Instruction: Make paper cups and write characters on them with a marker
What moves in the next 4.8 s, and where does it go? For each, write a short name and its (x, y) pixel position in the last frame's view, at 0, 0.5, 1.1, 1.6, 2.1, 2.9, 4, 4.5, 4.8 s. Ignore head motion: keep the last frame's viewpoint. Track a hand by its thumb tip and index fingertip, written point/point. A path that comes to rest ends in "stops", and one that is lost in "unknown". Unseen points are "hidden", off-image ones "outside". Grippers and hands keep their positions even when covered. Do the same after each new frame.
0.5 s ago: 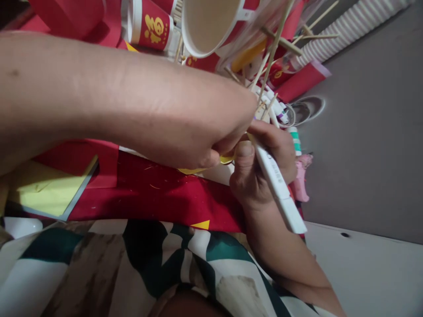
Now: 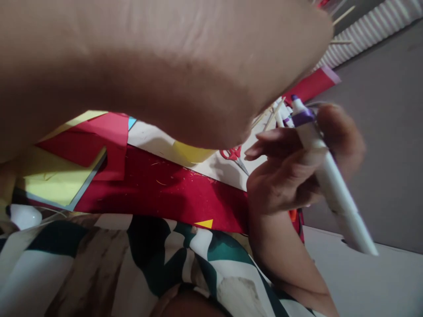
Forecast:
yellow paper cup: hidden (200, 135) (206, 129) (204, 133) stops
white marker with purple tip: (334, 180) (338, 206) (372, 202) (360, 202) (355, 198) (337, 198) (335, 197) (337, 201) (339, 203)
right hand: (306, 149)/(328, 108) (261, 169)/(262, 145) (246, 157)/(261, 145) (245, 149)/(250, 144) (243, 145)/(246, 142) (235, 147)/(242, 144) (235, 144)/(239, 144) (230, 153)/(238, 149) (231, 155)/(238, 152)

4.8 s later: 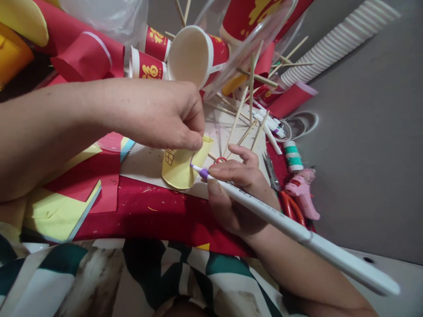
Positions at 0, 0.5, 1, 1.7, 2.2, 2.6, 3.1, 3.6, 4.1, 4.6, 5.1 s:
white marker with purple tip: (291, 227) (289, 229) (287, 229) (285, 249) (275, 245) (271, 241) (275, 236) (278, 231) (285, 230) (284, 232) (276, 235)
right hand: (207, 182)/(208, 181) (205, 184)/(205, 185) (204, 186)/(204, 190) (202, 192)/(204, 197) (202, 193)/(202, 198) (201, 191)/(200, 195) (199, 191)/(199, 195) (202, 192)/(201, 195) (205, 192)/(206, 195) (206, 191)/(204, 195) (202, 190)/(200, 194)

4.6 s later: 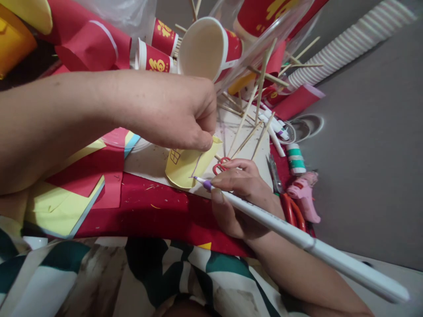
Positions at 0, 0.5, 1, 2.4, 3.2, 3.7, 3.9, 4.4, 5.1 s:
white marker with purple tip: (296, 235) (288, 238) (311, 248) (304, 239) (290, 232) (312, 247) (302, 242) (289, 238) (304, 246)
left hand: (200, 141)/(179, 153) (201, 142)/(180, 154) (201, 137)/(180, 151) (212, 143)/(188, 152) (213, 143)/(185, 152) (206, 139)/(187, 154) (204, 139)/(182, 155) (210, 143)/(181, 155) (212, 140)/(182, 150)
right hand: (212, 190)/(211, 194) (209, 189)/(207, 194) (219, 188)/(218, 189) (224, 188)/(224, 187) (220, 185)/(223, 185) (222, 192)/(229, 185) (223, 187)/(224, 186) (221, 185)/(222, 187) (226, 189)/(225, 192)

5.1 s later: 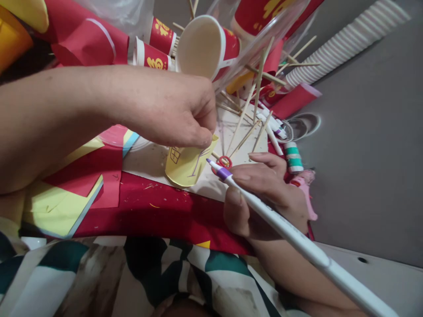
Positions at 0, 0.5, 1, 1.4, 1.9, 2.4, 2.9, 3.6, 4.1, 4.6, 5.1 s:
white marker with purple tip: (301, 242) (283, 237) (308, 249) (285, 233) (283, 230) (281, 228) (283, 232) (278, 235) (279, 235) (277, 241) (272, 236)
left hand: (209, 138)/(181, 149) (214, 137)/(179, 150) (211, 141)/(181, 153) (207, 142)/(188, 144) (200, 144)/(187, 147) (199, 145)/(187, 147) (207, 141)/(189, 150) stops
right hand: (224, 187)/(223, 190) (217, 185)/(219, 185) (222, 188)/(231, 185) (224, 189)/(224, 184) (218, 187)/(223, 183) (221, 182)/(223, 180) (221, 183)/(223, 185) (221, 183)/(222, 189) (220, 183)/(221, 187) (219, 184)/(220, 193) (216, 182)/(215, 188)

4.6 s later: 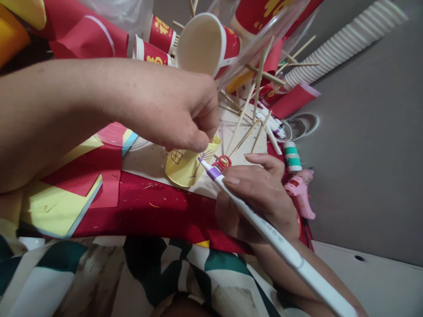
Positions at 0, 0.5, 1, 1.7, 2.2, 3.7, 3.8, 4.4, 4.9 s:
white marker with purple tip: (278, 240) (273, 236) (282, 246) (268, 239) (279, 245) (267, 245) (273, 242) (291, 248) (288, 247)

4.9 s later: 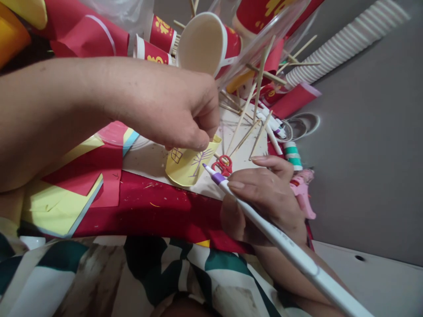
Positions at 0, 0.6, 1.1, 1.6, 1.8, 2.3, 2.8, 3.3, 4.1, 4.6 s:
yellow paper cup: (188, 162) (189, 161) (188, 163) (209, 200) (214, 212) (290, 190) (252, 180) (229, 161) (213, 160) (214, 157)
white marker with purple tip: (290, 247) (288, 244) (302, 225) (320, 201) (318, 209) outside (388, 234) (348, 202) (286, 193) (323, 182)
left hand: (206, 141)/(189, 150) (210, 140)/(191, 148) (207, 136)/(195, 144) (221, 175)/(230, 189) (233, 200)/(239, 192) (259, 173)/(220, 100) (244, 220)/(234, 133) (220, 194)/(211, 122) (218, 196)/(209, 125) (226, 195)/(224, 157)

